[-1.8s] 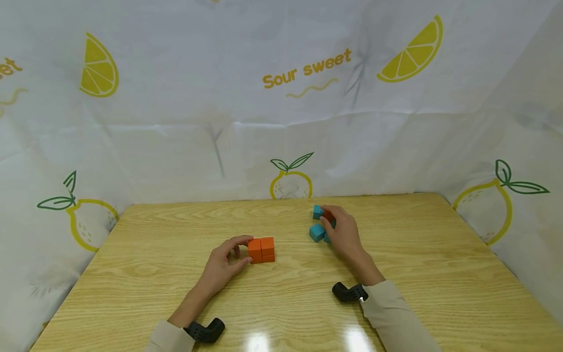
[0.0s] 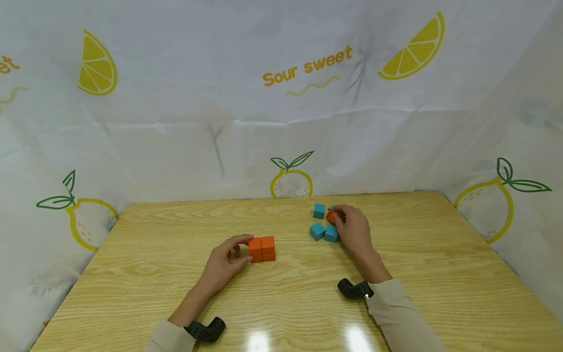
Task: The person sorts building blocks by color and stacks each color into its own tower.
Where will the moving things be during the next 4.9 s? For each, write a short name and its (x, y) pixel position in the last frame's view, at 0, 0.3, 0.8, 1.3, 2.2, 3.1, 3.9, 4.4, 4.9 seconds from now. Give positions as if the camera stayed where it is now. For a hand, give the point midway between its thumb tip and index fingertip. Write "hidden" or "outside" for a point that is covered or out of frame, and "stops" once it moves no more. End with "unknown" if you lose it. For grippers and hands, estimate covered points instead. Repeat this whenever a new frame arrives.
orange triangular block: (333, 217) (332, 216) (330, 220) (332, 219) (327, 208) (287, 218) (261, 235) stops
right hand: (340, 213) (338, 214) (340, 213) (342, 219) (334, 208) (297, 217) (267, 235) (267, 238) (266, 239)

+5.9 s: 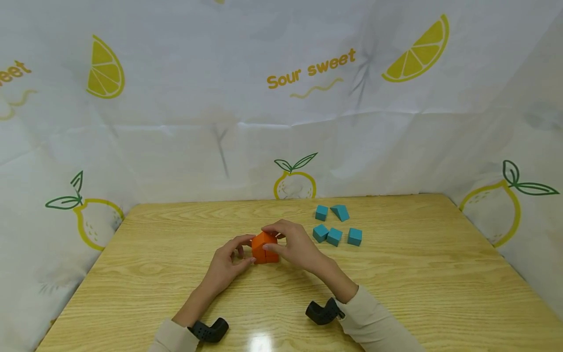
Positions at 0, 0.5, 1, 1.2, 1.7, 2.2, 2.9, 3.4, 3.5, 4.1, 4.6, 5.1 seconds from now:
blue cube block: (320, 233) (320, 233) (320, 233) (320, 233) (320, 233) (320, 233) (320, 233) (320, 234) (320, 233) (318, 239) (319, 241) (318, 248)
left hand: (261, 249) (261, 249) (258, 248) (255, 249) (261, 265) (317, 280) (324, 248) (320, 235) (320, 234) (321, 238) (322, 241) (321, 249)
right hand: (269, 240) (270, 238) (277, 234) (284, 233) (309, 244) (327, 245) (335, 239) (334, 237) (334, 236) (328, 241) (328, 242) (327, 250)

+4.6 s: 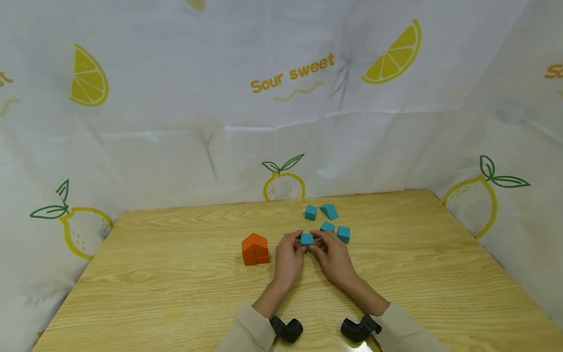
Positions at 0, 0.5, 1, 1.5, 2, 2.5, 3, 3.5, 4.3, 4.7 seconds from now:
blue cube block: (307, 240) (306, 247) (296, 258) stops
left hand: (311, 239) (310, 248) (300, 260) (297, 260) (296, 258) stops
right hand: (317, 240) (316, 248) (306, 260) (303, 259) (303, 257) (302, 255) (304, 255) (324, 240) (353, 232) (353, 235)

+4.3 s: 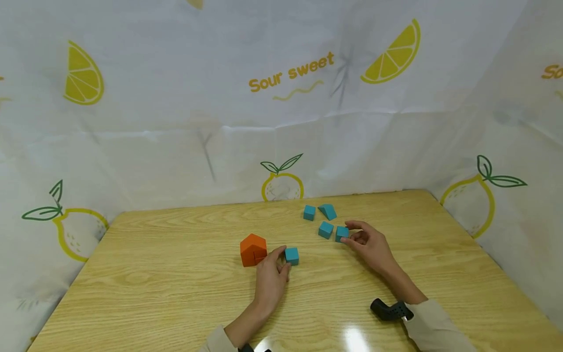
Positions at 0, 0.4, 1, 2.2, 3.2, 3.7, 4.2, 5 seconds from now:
blue cube block: (342, 234) (342, 234) (341, 233) (317, 240) (305, 254) stops
right hand: (352, 232) (351, 235) (351, 233) (327, 241) (314, 254) (314, 254) (314, 253) (327, 236)

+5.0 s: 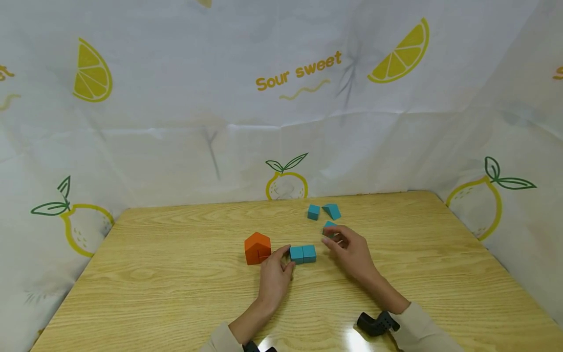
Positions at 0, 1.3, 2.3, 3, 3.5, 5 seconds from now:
blue cube block: (329, 228) (330, 229) (324, 229) (307, 241) (299, 248) (298, 248)
right hand: (331, 236) (340, 231) (334, 230) (317, 240) (310, 246) (309, 248)

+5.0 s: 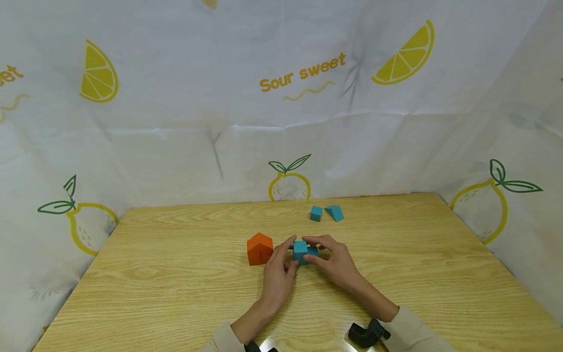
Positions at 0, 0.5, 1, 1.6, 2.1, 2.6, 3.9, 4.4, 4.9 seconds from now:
right hand: (311, 249) (311, 249) (311, 249) (310, 250) (310, 249) (320, 239) (327, 215) stops

